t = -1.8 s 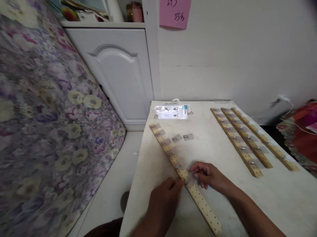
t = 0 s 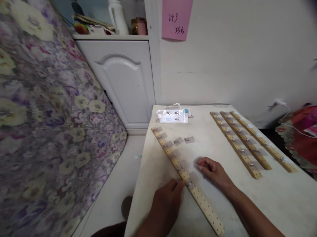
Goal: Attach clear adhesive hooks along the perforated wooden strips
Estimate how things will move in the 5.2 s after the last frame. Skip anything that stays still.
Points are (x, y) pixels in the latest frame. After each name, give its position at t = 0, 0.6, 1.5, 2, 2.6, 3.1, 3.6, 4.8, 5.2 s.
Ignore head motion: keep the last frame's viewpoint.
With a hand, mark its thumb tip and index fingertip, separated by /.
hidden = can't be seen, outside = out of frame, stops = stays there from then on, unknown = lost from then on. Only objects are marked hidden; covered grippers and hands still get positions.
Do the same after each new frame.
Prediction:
clear adhesive hook: (189, 140) (189, 140) (201, 145) (212, 200) (208, 202) (205, 198) stops
left hand: (178, 192)/(185, 185) (176, 193)/(183, 191) (174, 192)/(181, 190) (182, 201)/(189, 199) (185, 208)/(194, 202) (191, 211)/(200, 202) (193, 210)/(200, 202) (195, 209)/(199, 204) (194, 210)/(199, 205)
right hand: (198, 167)/(197, 167) (192, 139)/(192, 136) (207, 146)/(207, 147) (213, 194)/(212, 196) (209, 192)/(207, 194) (207, 190)/(205, 191) (209, 190)/(206, 191) (208, 191)/(206, 192) (205, 193)/(206, 192)

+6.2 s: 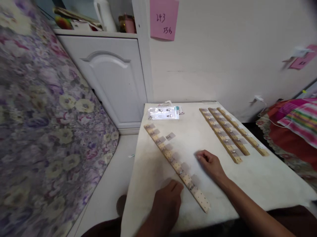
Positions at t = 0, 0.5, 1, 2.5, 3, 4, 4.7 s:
clear adhesive hook: (170, 136) (169, 136) (170, 135) (211, 198) stops
left hand: (175, 196)/(184, 193) (175, 198)/(181, 194) (175, 196)/(180, 195) (194, 215)/(203, 207) (196, 213)/(203, 203) (200, 214)/(205, 205) (199, 213)/(204, 206)
right hand: (198, 156)/(196, 157) (173, 138)/(171, 131) (176, 137)/(175, 134) (210, 191)/(209, 193) (209, 191)/(209, 193) (209, 191)/(210, 194) (207, 194)/(207, 189)

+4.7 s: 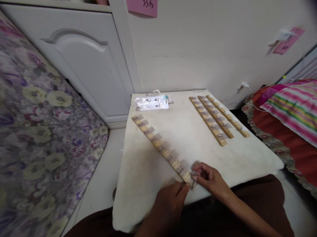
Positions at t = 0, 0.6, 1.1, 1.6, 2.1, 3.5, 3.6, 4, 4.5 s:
clear adhesive hook: (193, 180) (196, 183) (195, 190) stops
left hand: (186, 194)/(190, 187) (179, 196)/(190, 186) (177, 193)/(186, 188) (179, 202)/(188, 192) (178, 204)/(189, 195) (182, 187)/(175, 188) (183, 186)/(175, 188) (183, 187)/(174, 188) (181, 187)/(174, 183)
right hand: (193, 177)/(193, 172) (202, 174)/(200, 168) (198, 196)/(199, 186) (200, 196)/(196, 186) (202, 197)/(196, 189) (198, 196)/(196, 193) (197, 197)/(195, 194) (194, 197)/(190, 196) (193, 198)/(186, 191)

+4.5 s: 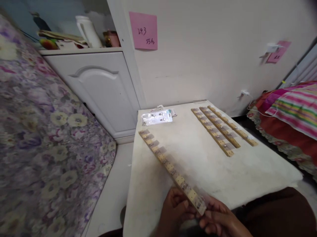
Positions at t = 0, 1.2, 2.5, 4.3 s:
perforated wooden strip: (167, 166) (168, 166) (170, 169) (212, 125)
left hand: (190, 201)/(184, 198) (193, 201)/(190, 195) (196, 206)/(193, 196) (215, 152)/(210, 151)
right hand: (204, 213)/(197, 206) (202, 211)/(196, 204) (206, 221)/(198, 209) (220, 157)/(216, 158)

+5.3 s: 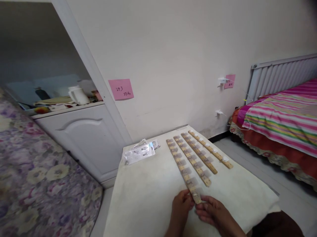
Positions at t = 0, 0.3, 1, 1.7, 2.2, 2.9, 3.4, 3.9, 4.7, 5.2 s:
left hand: (193, 199)/(193, 192) (192, 198)/(193, 193) (192, 201)/(193, 195) (192, 220)/(194, 215) (189, 205)/(205, 217) (193, 182)/(216, 200) (185, 184)/(209, 201) (180, 187)/(204, 204) (195, 199)/(193, 194) (193, 193)/(194, 195)
right hand: (201, 201)/(200, 199) (202, 202)/(200, 199) (207, 208)/(204, 199) (203, 227)/(200, 225) (226, 195)/(217, 218) (243, 170)/(229, 202) (236, 174)/(225, 203) (226, 179)/(218, 211) (208, 199)/(207, 204) (205, 198)/(203, 200)

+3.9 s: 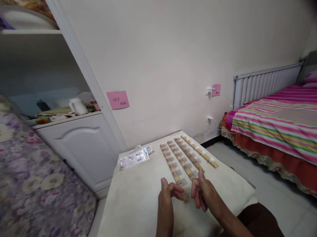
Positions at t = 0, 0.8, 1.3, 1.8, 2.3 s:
left hand: (163, 180)/(183, 194) (182, 196)/(181, 193) (180, 191)/(182, 193) (175, 191)/(177, 192) (174, 197)/(175, 196)
right hand: (200, 171)/(194, 198) (194, 196)/(193, 201) (191, 195)/(190, 198) (186, 198)/(191, 199) (189, 200)/(194, 201)

